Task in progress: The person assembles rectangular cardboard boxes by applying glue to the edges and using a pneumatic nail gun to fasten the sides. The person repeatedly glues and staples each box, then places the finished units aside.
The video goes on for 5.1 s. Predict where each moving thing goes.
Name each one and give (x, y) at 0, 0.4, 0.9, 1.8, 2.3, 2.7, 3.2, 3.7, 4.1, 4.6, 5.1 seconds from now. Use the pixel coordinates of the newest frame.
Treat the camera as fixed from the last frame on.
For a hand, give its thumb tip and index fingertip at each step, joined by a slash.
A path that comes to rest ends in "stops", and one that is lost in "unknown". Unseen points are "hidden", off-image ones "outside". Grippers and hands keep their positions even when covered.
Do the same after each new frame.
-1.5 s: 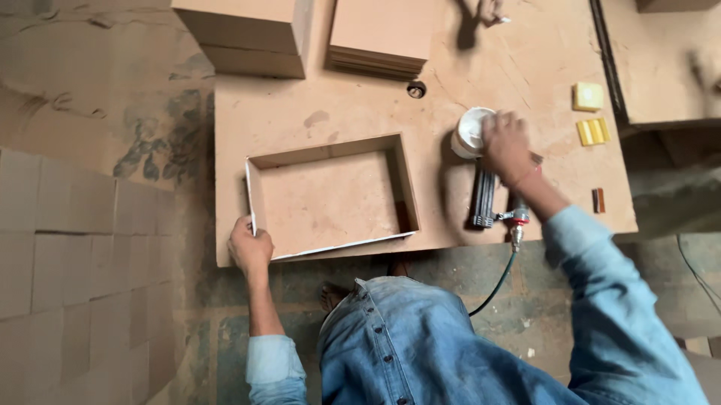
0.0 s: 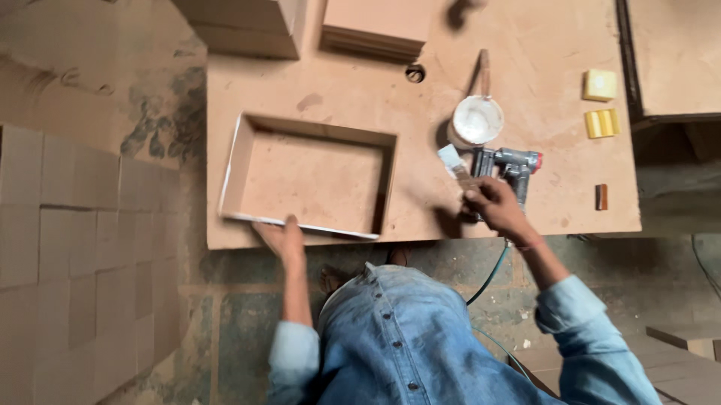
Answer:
open rectangular box frame: (310, 178) (289, 181) (291, 178) (290, 187) (283, 191) (286, 188) (287, 189) (285, 187) (297, 189) (340, 168) (337, 172)
flat brown panel with printed text: (377, 16) (377, 16) (377, 16) (377, 16) (377, 16) (377, 16) (377, 16) (377, 16) (377, 16) (377, 16) outside
wooden-handled glue brush: (465, 180) (413, 198) (383, 246) (403, 183) (389, 191) (344, 247) (326, 267) (410, 188) (535, 136) (506, 130) (506, 130)
left hand: (288, 217)/(254, 208) (257, 209)/(233, 195) (267, 214)/(237, 201) (256, 163)/(250, 136) (220, 230)/(194, 219) (238, 239)/(215, 229) (247, 246)/(214, 231) (240, 246)/(210, 224) (227, 221)/(215, 190) (272, 194)/(248, 175) (264, 298)/(243, 292)
right hand: (468, 191)/(464, 190) (417, 209)/(408, 189) (400, 249)/(380, 230) (401, 192)/(395, 173) (396, 213)/(381, 188) (361, 259)/(338, 240) (338, 277)/(314, 261) (411, 196)/(404, 178) (516, 143)/(512, 132) (438, 65)/(442, 43) (377, 40)/(381, 14)

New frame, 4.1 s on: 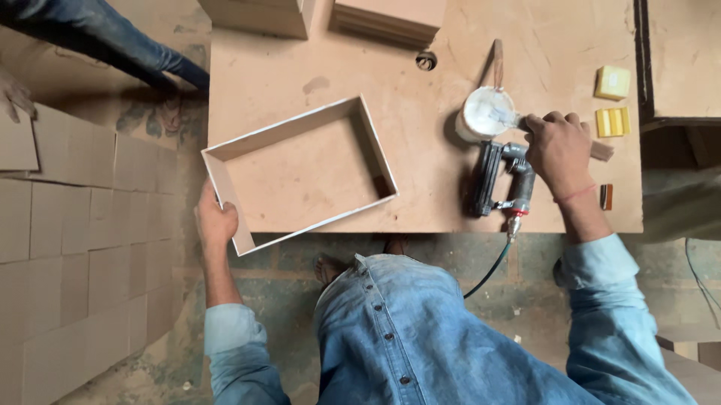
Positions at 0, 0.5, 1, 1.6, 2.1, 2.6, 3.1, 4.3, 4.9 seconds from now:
open rectangular box frame: (301, 174) (346, 155) (342, 159) (342, 159) (342, 159) (342, 159) (342, 159) (344, 211) (350, 210)
flat brown panel with printed text: (394, 11) (394, 11) outside (225, 36) (228, 219) (234, 224) (241, 166) (314, 168) (323, 162)
wooden-handled glue brush: (546, 130) (519, 125) stops
left hand: (227, 203)/(216, 171) (275, 178)/(251, 156) (263, 283)/(242, 277) (222, 231)/(196, 212) (280, 244)/(224, 192) (282, 258)/(228, 219) (294, 204)/(248, 157) (286, 214)/(264, 191) (276, 213)/(266, 198)
right hand: (527, 137)/(523, 126) (452, 52)/(458, 29) (390, 23)/outside (454, 87)/(463, 88) (439, 207)/(440, 212) (405, 186)/(416, 192) (417, 152)/(429, 132) (434, 199)/(443, 185) (432, 206)/(433, 200)

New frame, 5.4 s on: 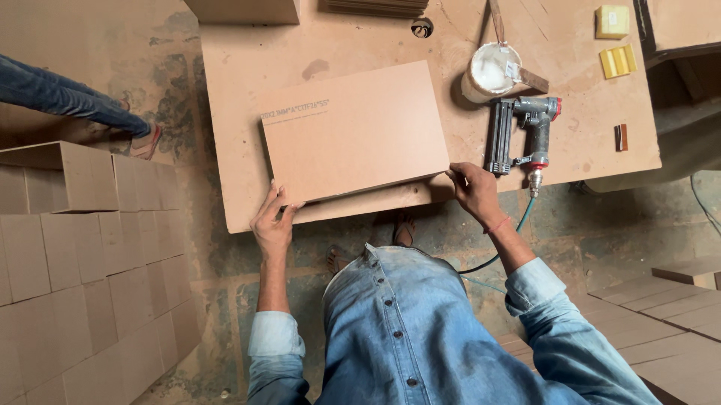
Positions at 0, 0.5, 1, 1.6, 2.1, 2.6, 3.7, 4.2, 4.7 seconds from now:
gray and red pneumatic nail gun: (524, 132) (524, 132) (524, 132) (524, 132) (524, 132) (524, 132) (523, 146) (481, 182) (473, 186)
left hand: (294, 204)/(282, 190) (294, 205)/(281, 192) (297, 204)/(282, 190) (293, 204)/(280, 193) (410, 182)/(406, 159) (415, 180)/(409, 159) stops
right hand: (450, 173)/(453, 165) (446, 168)/(451, 156) (446, 171)/(450, 155) (452, 177)/(450, 156) (453, 182)/(450, 165) (450, 179)/(449, 164) (522, 149)/(523, 156) (473, 199)/(482, 206) (464, 204)/(476, 210)

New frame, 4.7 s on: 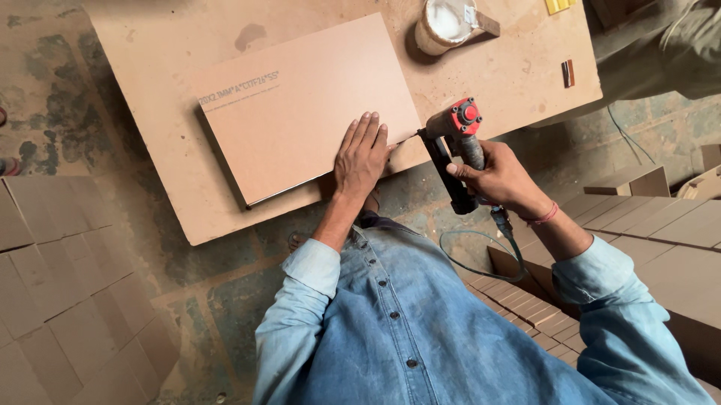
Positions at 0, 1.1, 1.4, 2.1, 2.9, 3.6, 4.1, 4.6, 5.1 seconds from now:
flat brown panel with printed text: (312, 109) (309, 108) (308, 108) (305, 114) (305, 114) (299, 117) (295, 118) (302, 117) (311, 111)
gray and red pneumatic nail gun: (456, 147) (427, 161) (425, 162) (380, 181) (330, 202) (292, 217) (277, 222) (341, 195) (487, 142)
left hand: (392, 147)/(382, 127) (287, 191)/(260, 175) (287, 189)/(261, 176) (280, 192)/(258, 177) (262, 197)/(256, 184) (253, 203)/(252, 185) (243, 216)/(250, 185) (251, 210)/(250, 182) (328, 78)/(287, 53)
right hand: (449, 168)/(461, 171) (422, 182)/(431, 180) (420, 184)/(429, 183) (378, 203)/(383, 194) (329, 226)/(336, 214) (293, 243)/(305, 233) (276, 247)/(291, 240) (337, 218)/(353, 215) (478, 160)/(485, 158)

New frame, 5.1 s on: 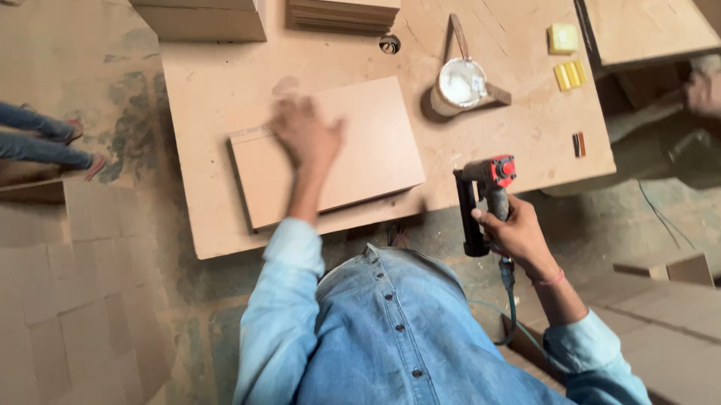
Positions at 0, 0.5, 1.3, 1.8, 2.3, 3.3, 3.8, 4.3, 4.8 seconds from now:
flat brown panel with printed text: (327, 152) (322, 168) (318, 174) (319, 176) (320, 174) (325, 177) (326, 180) (326, 182) (319, 156)
gray and red pneumatic nail gun: (484, 197) (510, 162) (452, 107) (454, 109) (454, 137) (456, 166) (454, 200) (454, 199) (482, 168)
left hand: (345, 124)/(313, 101) (409, 138)/(390, 104) (413, 151)/(398, 117) (415, 153)/(395, 120) (413, 184)/(404, 165) (415, 211)/(400, 196) (416, 221)/(388, 209) (421, 220)/(386, 212) (291, 254)/(266, 232)
right hand: (475, 212)/(482, 212) (504, 179)/(509, 176) (467, 126)/(466, 119) (471, 129)/(471, 121) (474, 155)/(465, 142) (476, 184)/(458, 169) (479, 214)/(468, 201) (481, 213)/(472, 201) (493, 191)/(492, 181)

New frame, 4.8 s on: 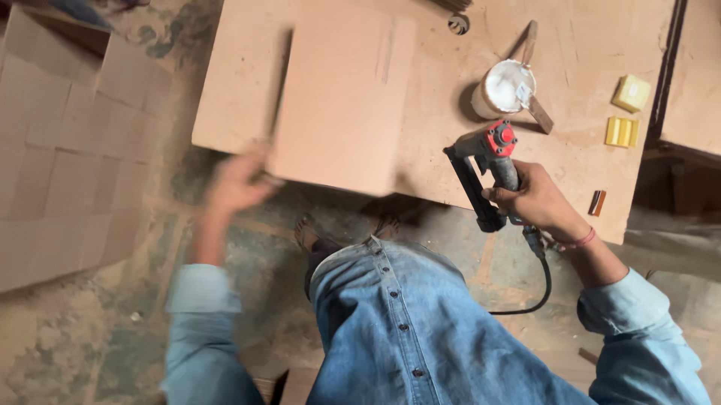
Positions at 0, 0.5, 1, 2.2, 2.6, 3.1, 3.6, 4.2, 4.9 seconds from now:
flat brown panel with printed text: (341, 96) (342, 61) (350, 102) (348, 99) (350, 99) (347, 98) (347, 101) (347, 99) (349, 106)
gray and red pneumatic nail gun: (487, 169) (502, 200) (526, 174) (490, 126) (477, 143) (457, 168) (455, 174) (435, 200) (476, 159)
left hand: (275, 175)/(262, 144) (300, 67)/(250, 32) (425, 143)/(417, 98) (433, 145)/(434, 128) (420, 159)/(419, 149) (400, 192)/(398, 169) (400, 196)/(394, 172) (394, 208)/(384, 176) (330, 171)/(291, 142)
right hand: (487, 195)/(491, 186) (497, 222)/(507, 221) (522, 193)/(527, 189) (487, 146)/(497, 142) (476, 163)/(489, 161) (458, 190)/(467, 182) (456, 198)/(471, 194) (440, 222)/(450, 214) (464, 170)/(473, 179)

